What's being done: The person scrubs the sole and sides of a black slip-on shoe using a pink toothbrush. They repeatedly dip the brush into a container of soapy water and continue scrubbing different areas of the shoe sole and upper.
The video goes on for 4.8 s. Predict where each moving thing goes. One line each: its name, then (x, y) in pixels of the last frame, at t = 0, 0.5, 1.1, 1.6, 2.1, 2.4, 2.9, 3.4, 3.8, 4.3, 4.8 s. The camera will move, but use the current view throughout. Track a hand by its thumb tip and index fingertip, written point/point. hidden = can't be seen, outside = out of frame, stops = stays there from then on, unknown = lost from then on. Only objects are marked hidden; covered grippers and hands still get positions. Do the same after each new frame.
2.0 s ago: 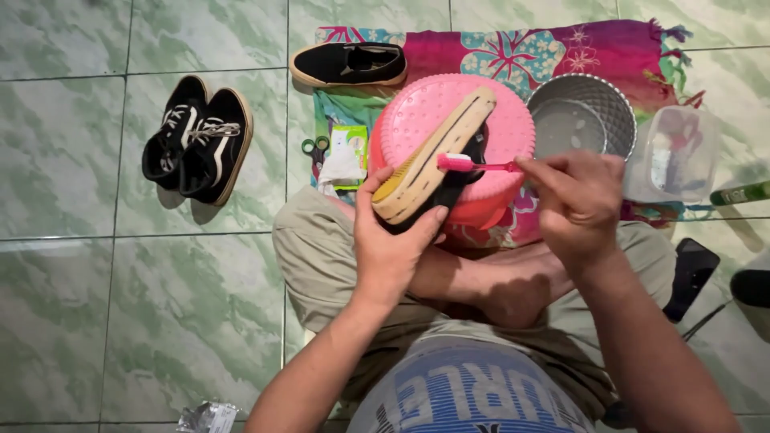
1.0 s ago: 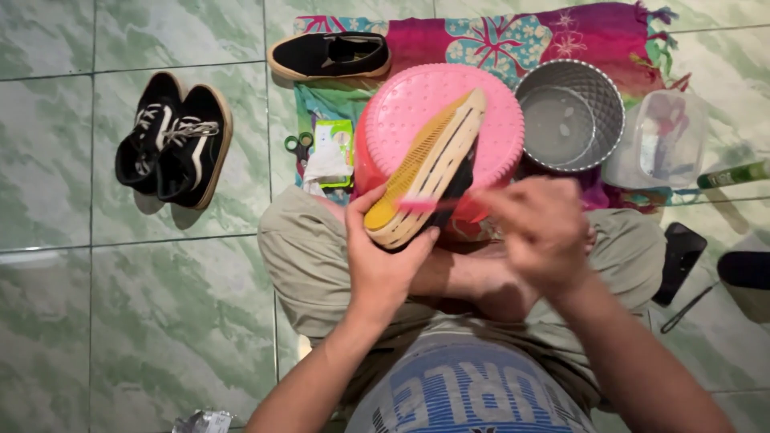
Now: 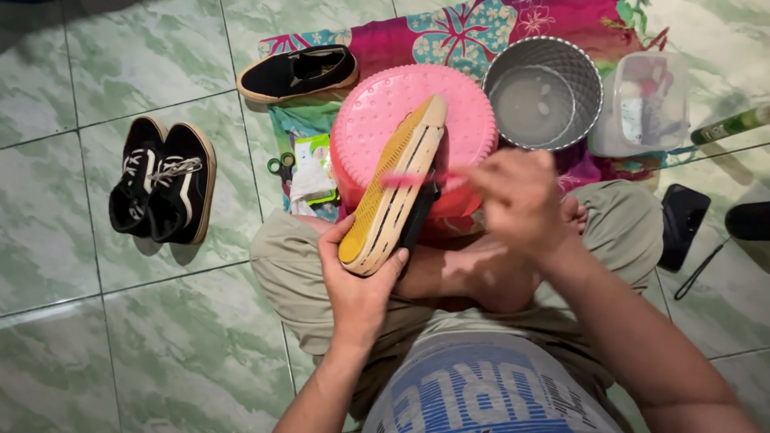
pink toothbrush: (426, 178) (467, 137) (461, 132) (448, 131) (411, 185) (464, 131) (436, 176) (390, 249) (387, 253) (437, 167) (453, 123)
left hand: (406, 253)/(347, 218) (392, 250)/(340, 219) (390, 247)/(339, 220) (394, 245)/(342, 216) (396, 246)/(342, 217) (393, 243)/(341, 214) (392, 243)/(340, 212) (396, 236)/(340, 211) (397, 230)/(336, 202) (393, 234)/(336, 207) (385, 236)/(330, 209)
right hand: (489, 180)/(455, 175) (501, 150)/(483, 139) (487, 139)/(475, 129) (481, 141)/(464, 129) (471, 196)/(440, 178) (518, 148)/(492, 138) (491, 194)/(464, 182) (458, 244)/(423, 238) (450, 252)/(418, 240) (491, 177)/(459, 164) (480, 138)/(467, 124)

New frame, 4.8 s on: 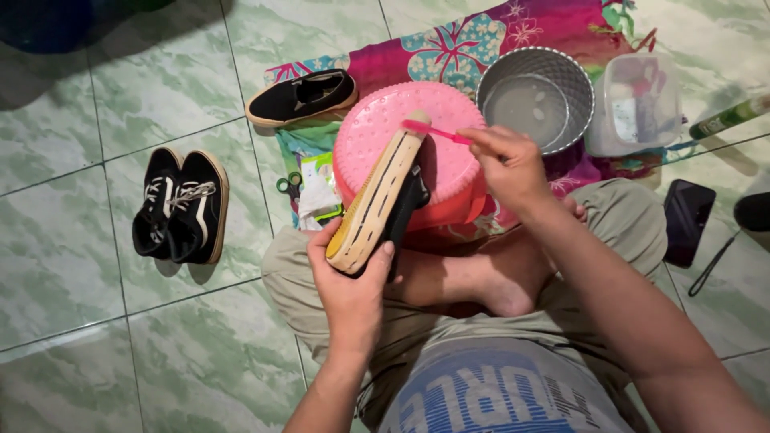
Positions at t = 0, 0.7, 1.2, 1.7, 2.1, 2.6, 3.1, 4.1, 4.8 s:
black slip-on shoe with yellow sole: (381, 197) (371, 194) (379, 195) (385, 199) (389, 200) (391, 201) (386, 193) (397, 171) (402, 183)
pink toothbrush: (445, 133) (441, 141) (443, 138) (426, 167) (428, 164) (438, 170) (445, 169) (422, 211) (440, 201)
left hand: (385, 243)/(333, 221) (370, 242)/(332, 233) (383, 246)/(340, 228) (392, 249)/(342, 227) (400, 250)/(341, 224) (403, 252)/(342, 222) (397, 241)/(339, 215) (419, 217)/(360, 158) (423, 225)/(363, 171)
right hand: (472, 146)/(457, 134) (468, 156)/(456, 141) (486, 153)/(463, 140) (494, 183)/(452, 168) (488, 176)/(456, 166) (487, 182)/(460, 174) (492, 191)/(467, 177) (506, 213)/(457, 198) (539, 224)/(481, 192)

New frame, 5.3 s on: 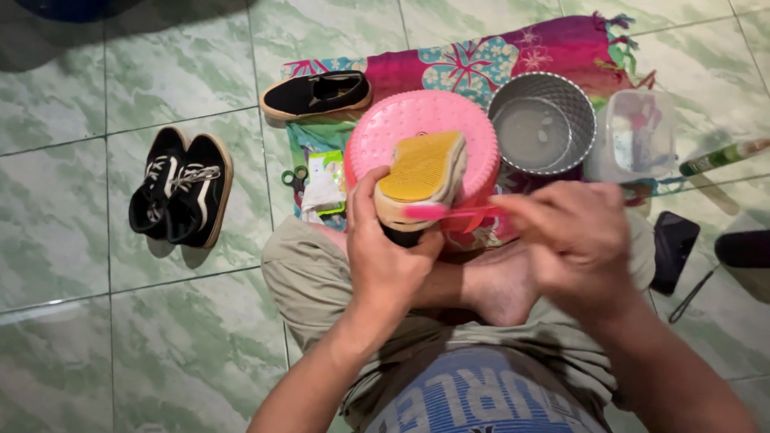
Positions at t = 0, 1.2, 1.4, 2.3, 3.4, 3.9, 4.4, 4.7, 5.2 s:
black slip-on shoe with yellow sole: (420, 183) (395, 197) (397, 198) (381, 203) (360, 199) (365, 201) (370, 202) (375, 201) (374, 195)
pink toothbrush: (461, 212) (442, 196) (467, 162) (412, 190) (415, 146) (387, 168) (395, 202) (419, 176) (392, 234)
left hand: (427, 230)/(383, 170) (399, 246)/(352, 204) (403, 247)/(352, 206) (385, 252)/(331, 229) (350, 241)/(342, 238) (359, 243)/(319, 229) (367, 246)/(324, 225) (374, 244)/(329, 225) (376, 238)/(324, 223)
right hand: (519, 214)/(495, 202) (477, 210)/(464, 192) (493, 180)/(483, 162) (463, 200)/(434, 188) (440, 152)/(428, 140) (442, 171)/(410, 161) (462, 190)/(418, 188) (481, 183)/(446, 170) (446, 223)/(419, 220)

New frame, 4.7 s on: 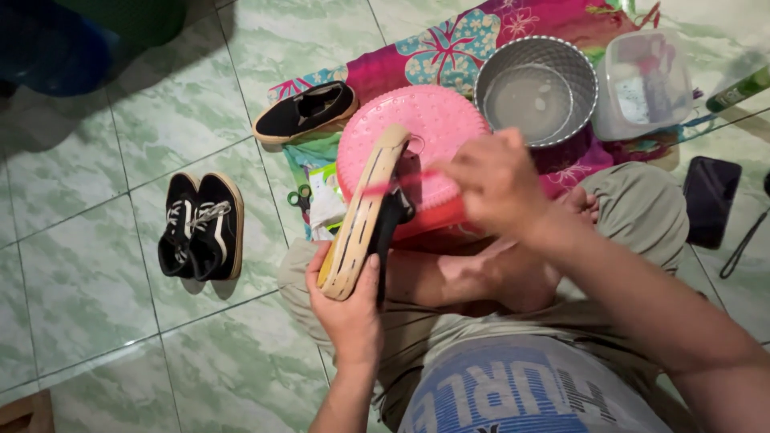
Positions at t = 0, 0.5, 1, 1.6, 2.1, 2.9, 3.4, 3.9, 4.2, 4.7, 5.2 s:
pink toothbrush: (404, 182) (382, 248) (404, 211) (369, 283) (405, 208) (424, 153) (440, 153) (429, 146) (402, 146) (419, 138) (421, 154)
left hand: (371, 259)/(327, 247) (374, 251)/(324, 244) (376, 246)/(324, 239) (395, 252)/(333, 240) (398, 259)/(335, 243) (386, 262)/(333, 245) (362, 260)/(322, 247) (352, 255)/(325, 256) (352, 256)/(323, 254) (353, 260)/(317, 252) (373, 257)/(327, 245)
right hand: (469, 176)/(430, 171) (435, 227)/(407, 230) (460, 207)/(432, 197) (439, 260)/(397, 255) (464, 208)/(432, 200) (474, 158)/(448, 152) (472, 156)/(457, 149) (461, 147)/(448, 142) (430, 150)/(421, 143) (455, 139)/(437, 137) (472, 159)/(443, 154)

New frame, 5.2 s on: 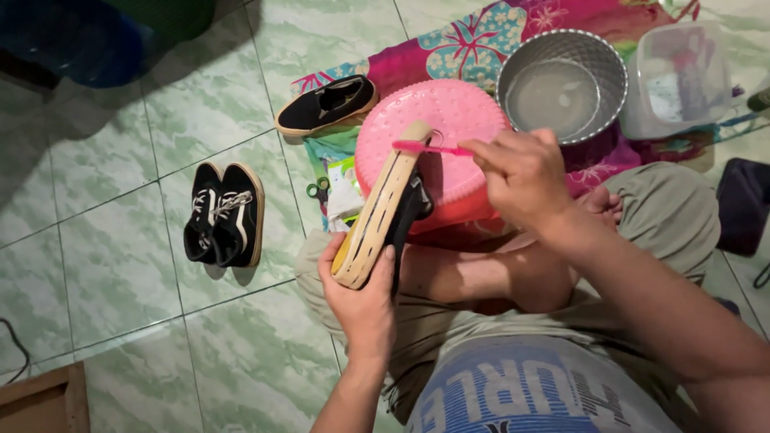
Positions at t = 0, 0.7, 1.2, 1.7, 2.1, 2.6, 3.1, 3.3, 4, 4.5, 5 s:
pink toothbrush: (438, 149) (390, 254) (415, 237) (388, 252) (389, 263) (399, 263) (396, 264) (394, 264) (398, 264) (384, 264) (375, 254)
left hand: (387, 250)/(342, 236) (393, 237)/(335, 228) (392, 240)/(339, 222) (400, 241)/(341, 219) (412, 246)/(351, 219) (408, 255)/(351, 221) (396, 242)/(337, 222) (408, 243)/(344, 210) (408, 247)/(348, 211) (405, 237)/(344, 211) (402, 242)/(340, 213)
right hand: (489, 155)/(460, 150) (455, 273)/(412, 247) (497, 222)/(443, 220) (423, 272)/(417, 237) (469, 269)/(413, 251) (475, 265)/(420, 249) (467, 260)/(421, 248) (460, 250)/(418, 246) (468, 263)/(429, 248) (459, 254)/(411, 248) (452, 254)/(398, 237)

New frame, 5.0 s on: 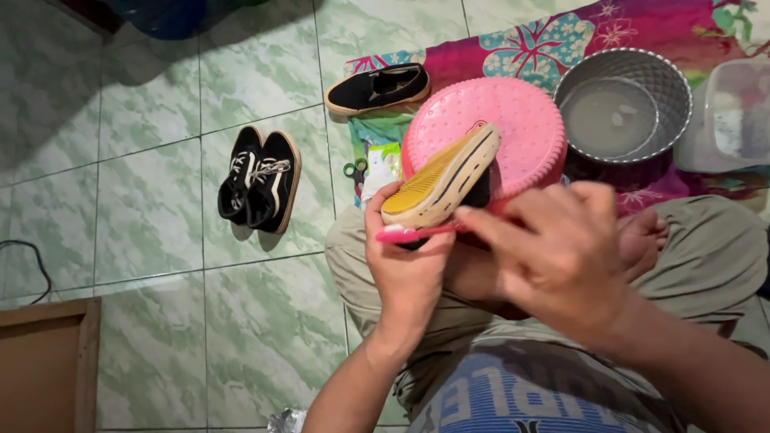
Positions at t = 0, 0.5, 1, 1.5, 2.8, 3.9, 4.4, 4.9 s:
black slip-on shoe with yellow sole: (442, 182) (438, 181) (441, 180) (429, 183) (428, 199) (425, 203) (408, 204) (408, 203)
pink toothbrush: (431, 230) (446, 220) (448, 232) (471, 191) (423, 238) (475, 183) (487, 156) (484, 154)
left hand: (455, 223)/(398, 186) (443, 223)/(395, 185) (455, 216)/(397, 183) (431, 214)/(383, 193) (427, 242)/(378, 215) (407, 255)/(376, 223) (382, 251)/(355, 233) (385, 254)/(357, 232)
right hand: (506, 242)/(460, 215) (530, 222)/(478, 208) (508, 223)/(482, 213) (514, 186)/(497, 180) (471, 238)/(453, 229) (518, 202)/(500, 184) (515, 171)/(503, 158) (510, 166)/(499, 153)

